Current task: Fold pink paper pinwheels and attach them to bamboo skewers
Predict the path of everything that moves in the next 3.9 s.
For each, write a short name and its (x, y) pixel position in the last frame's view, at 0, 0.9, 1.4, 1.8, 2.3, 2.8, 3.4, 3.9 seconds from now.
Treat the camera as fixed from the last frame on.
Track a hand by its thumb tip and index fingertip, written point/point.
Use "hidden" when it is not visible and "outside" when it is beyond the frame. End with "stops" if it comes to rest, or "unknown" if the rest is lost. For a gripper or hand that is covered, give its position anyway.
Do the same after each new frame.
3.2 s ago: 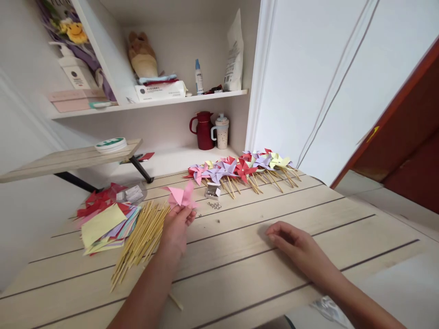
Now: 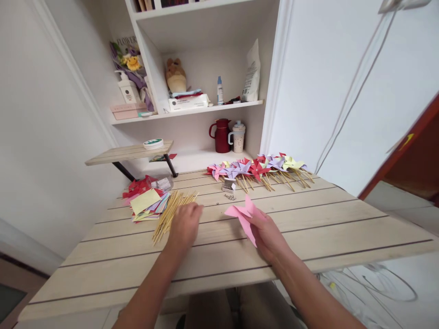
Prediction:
pink paper pinwheel: (246, 217) (228, 200) (227, 206) (226, 208) (221, 210) (225, 196) (221, 205) (220, 206)
left hand: (196, 216)/(205, 210) (222, 202)/(210, 188) (222, 205)/(215, 193) (219, 201)/(220, 207) (213, 201)/(212, 210) (202, 197)/(209, 196) (218, 205)/(218, 204) (215, 204)/(215, 208)
right hand: (243, 213)/(240, 213) (229, 198)/(232, 198) (227, 201)/(232, 205) (222, 205)/(226, 203) (223, 204)/(225, 205) (231, 198)/(231, 194) (227, 203)/(231, 203) (220, 210)/(226, 191)

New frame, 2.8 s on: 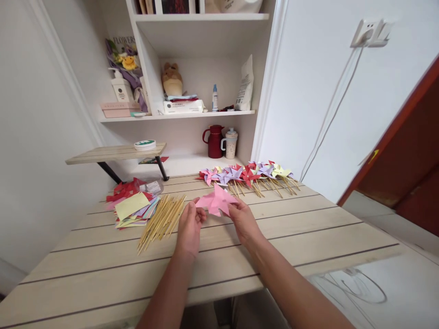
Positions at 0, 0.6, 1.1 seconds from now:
pink paper pinwheel: (217, 201) (213, 211) (211, 212)
left hand: (193, 202)/(200, 201) (209, 211)/(209, 210) (207, 210)/(206, 214)
right hand: (223, 204)/(223, 200) (219, 208)/(222, 209) (211, 215)/(217, 196)

